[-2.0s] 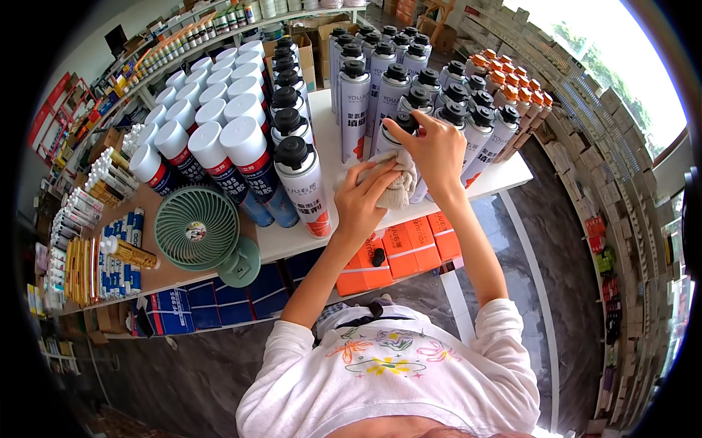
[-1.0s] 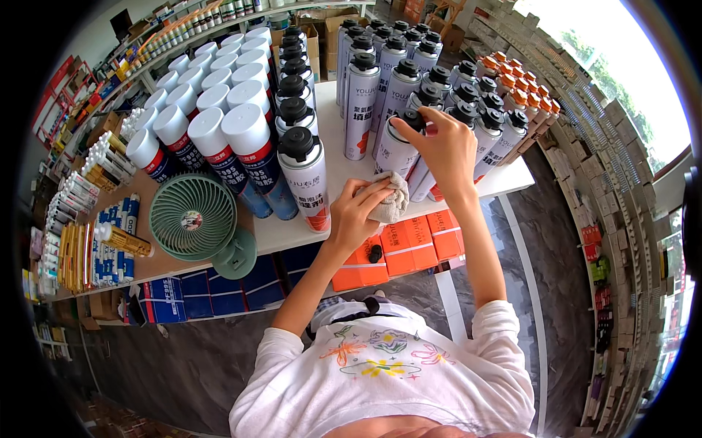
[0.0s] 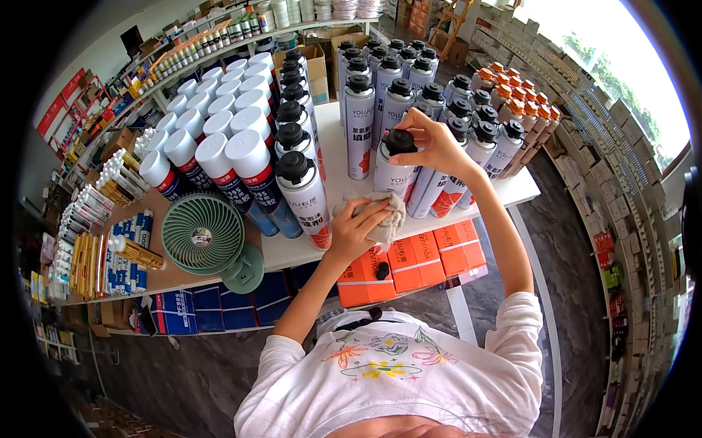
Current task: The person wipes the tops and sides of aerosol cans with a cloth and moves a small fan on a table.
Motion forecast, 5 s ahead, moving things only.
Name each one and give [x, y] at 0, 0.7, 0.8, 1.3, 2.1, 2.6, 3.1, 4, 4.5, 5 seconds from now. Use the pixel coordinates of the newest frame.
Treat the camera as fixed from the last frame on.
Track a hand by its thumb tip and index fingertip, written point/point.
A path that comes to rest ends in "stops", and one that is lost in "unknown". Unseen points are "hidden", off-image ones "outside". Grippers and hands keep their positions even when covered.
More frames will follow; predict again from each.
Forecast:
beige cleaning cloth: [384, 217] [388, 196] [385, 217] [392, 199] [381, 233] [383, 224] [385, 223] [391, 196] [390, 199] [384, 226]
left hand: [382, 224]/[389, 210] [386, 207]/[395, 188] [385, 225]/[393, 211] [392, 213]/[406, 197] [380, 240]/[383, 225] [379, 234]/[383, 214] [381, 230]/[388, 217] [390, 207]/[402, 188] [388, 210]/[398, 191] [384, 239]/[391, 219]
right hand: [394, 162]/[402, 134] [385, 162]/[409, 138] [387, 161]/[412, 139] [392, 153]/[422, 140] [387, 153]/[419, 139] [405, 158]/[389, 129] [400, 159]/[389, 133] [389, 151]/[398, 132] [385, 149]/[403, 141] [387, 147]/[410, 141]

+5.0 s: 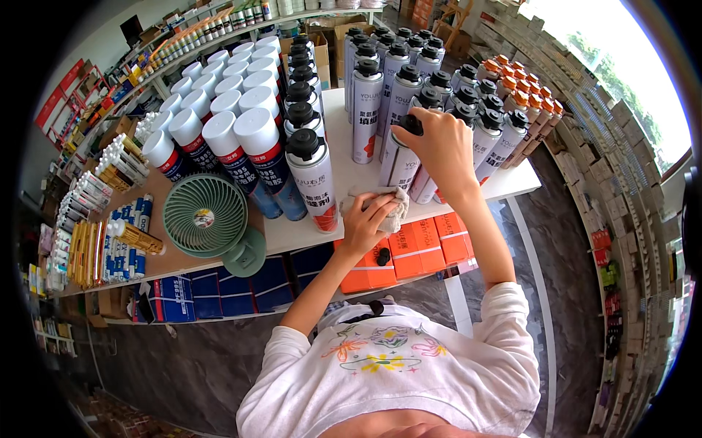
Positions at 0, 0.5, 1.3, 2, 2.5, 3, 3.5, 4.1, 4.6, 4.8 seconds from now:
beige cleaning cloth: [388, 210] [393, 212] [392, 172] [390, 200] [381, 216] [385, 219] [396, 163] [399, 177] [395, 176] [387, 200]
white aerosol can with black cap: [399, 162] [403, 161] [392, 148] [393, 152] [384, 155] [384, 153] [392, 145] [388, 146] [389, 146] [386, 156]
left hand: [388, 223]/[395, 203] [393, 219]/[398, 202] [391, 181]/[403, 159] [390, 208]/[400, 190] [377, 225]/[382, 206] [382, 228]/[387, 209] [395, 184]/[412, 157] [395, 191]/[411, 160] [387, 188]/[397, 164] [380, 208]/[385, 192]
right hand: [395, 129]/[417, 125] [414, 147]/[392, 117] [388, 135]/[396, 111] [391, 124]/[406, 104] [384, 135]/[391, 102] [399, 131]/[381, 95] [391, 137]/[395, 110] [380, 130]/[406, 122] stops

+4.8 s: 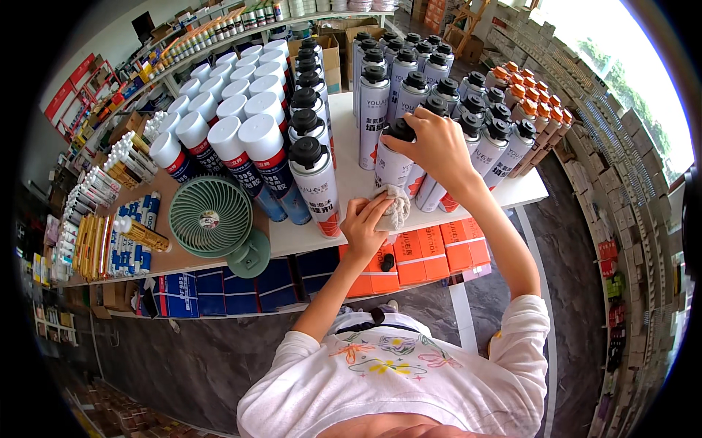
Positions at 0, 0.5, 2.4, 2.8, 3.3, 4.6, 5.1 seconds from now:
beige cleaning cloth: [393, 208] [389, 223] hidden hidden hidden [374, 205] [374, 205]
white aerosol can with black cap: [393, 164] [393, 169] [394, 171] [387, 174] [386, 174] [353, 6] [342, 44]
left hand: [385, 215]/[390, 200] [393, 231]/[398, 217] [385, 197]/[372, 162] [399, 183]/[370, 142] [401, 183]/[368, 120] outside [356, 22]/outside
right hand: [387, 142]/[412, 131] [390, 143]/[410, 125] [398, 146]/[405, 116] [394, 157]/[385, 119] [382, 212]/[408, 168] [356, 34]/[370, 4] [353, 34]/[363, 23]

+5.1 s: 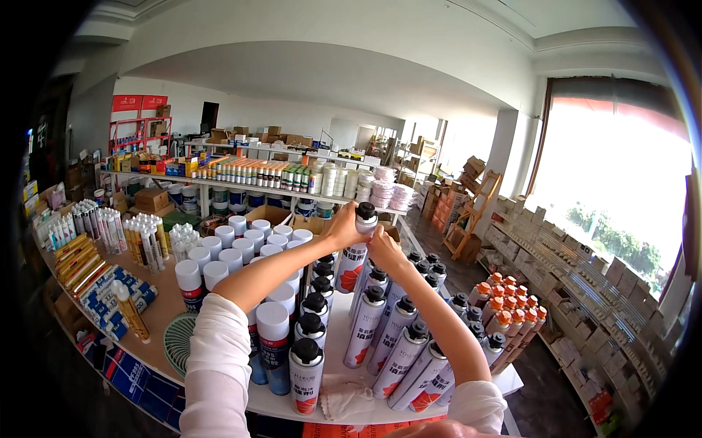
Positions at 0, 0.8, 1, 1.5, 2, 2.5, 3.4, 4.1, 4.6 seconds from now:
white aerosol can with black cap: [354, 252] [346, 279] [340, 286] [341, 287] [343, 286] [346, 285] [342, 290] [342, 290] hidden
white aerosol can with black cap: [306, 378] [306, 378] [306, 378] [306, 378] [306, 378] [306, 378] [305, 373] [314, 385] [345, 351]
left hand: [370, 236]/[359, 209] [360, 262]/[345, 240] [356, 255]/[346, 240] [344, 265]/[358, 253] [342, 269]/[358, 255] [351, 270]/[362, 246] [312, 358]/[326, 323] [311, 394]/[326, 359] [346, 351]/[361, 302]
right hand: [365, 246]/[376, 237] [363, 261]/[369, 238] [365, 266]/[373, 238] [355, 261]/[368, 240] [370, 274]/[382, 252] [379, 277]/[389, 255] [299, 380]/[325, 347] [307, 395]/[324, 367] [345, 366]/[352, 324]

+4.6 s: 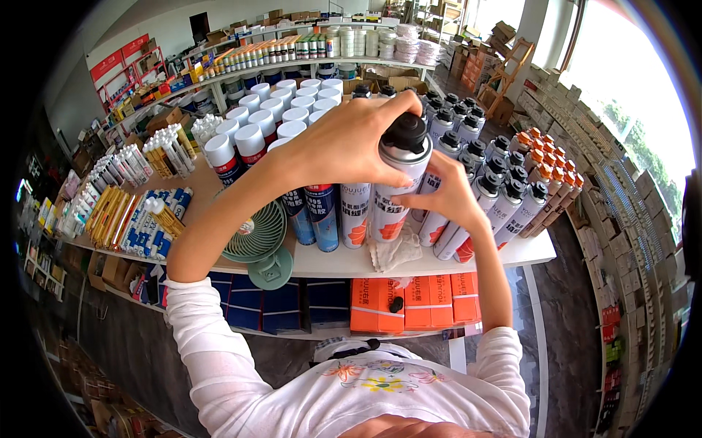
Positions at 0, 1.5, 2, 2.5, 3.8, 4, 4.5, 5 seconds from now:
white aerosol can with black cap: [397, 181] [385, 142] [383, 144] [381, 122] stops
small green desk fan: [254, 233] [254, 233] [254, 233] [254, 233] [252, 228] [248, 235] [267, 262] [305, 254]
blue aerosol can with white cap: [227, 170] [227, 170] [227, 170] [227, 170] [227, 170] [227, 170] [227, 170] [234, 182]
left hand: [400, 176]/[413, 118] [392, 123]/[389, 91] [389, 122]/[387, 91] [386, 102]/[397, 77] [214, 230]/[210, 220] [211, 241]/[207, 232] [220, 260]/[221, 251] [272, 223]/[268, 202]
right hand: [398, 200]/[401, 153] [395, 120]/[399, 110] [396, 123]/[394, 119] [410, 113]/[406, 83] [284, 241]/[289, 227] [281, 240]/[286, 228] [304, 260]/[313, 244] [348, 261]/[349, 250]

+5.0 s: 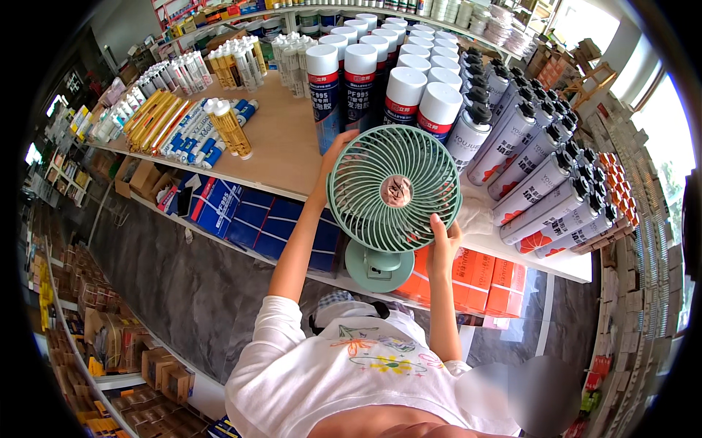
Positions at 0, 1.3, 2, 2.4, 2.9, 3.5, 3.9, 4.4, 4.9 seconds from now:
small green desk fan: [394, 196] [389, 197] [397, 203] [423, 209] [441, 211] [434, 210] [429, 210] [405, 196] [392, 162]
blue aerosol can with white cap: [326, 101] [313, 115] [315, 113] [313, 119] stops
blue aerosol can with white cap: [434, 126] [434, 126] [434, 126] [434, 126] [420, 123] [359, 119] [357, 112] [361, 104] [361, 104]
left hand: [356, 154]/[355, 132] [331, 150]/[307, 129] [344, 152]/[318, 129] [400, 197]/[386, 171] [399, 182]/[382, 159] [367, 156]/[340, 137] [365, 149]/[338, 134] [347, 201]/[349, 190] [348, 180]/[341, 156]
right hand: [432, 216]/[433, 205] [431, 216]/[429, 209] [441, 222]/[437, 214] [457, 232]/[455, 225] [471, 234]/[468, 226] [466, 229]/[462, 225] [460, 229]/[458, 223] [437, 210]/[434, 204] [421, 186]/[425, 175]

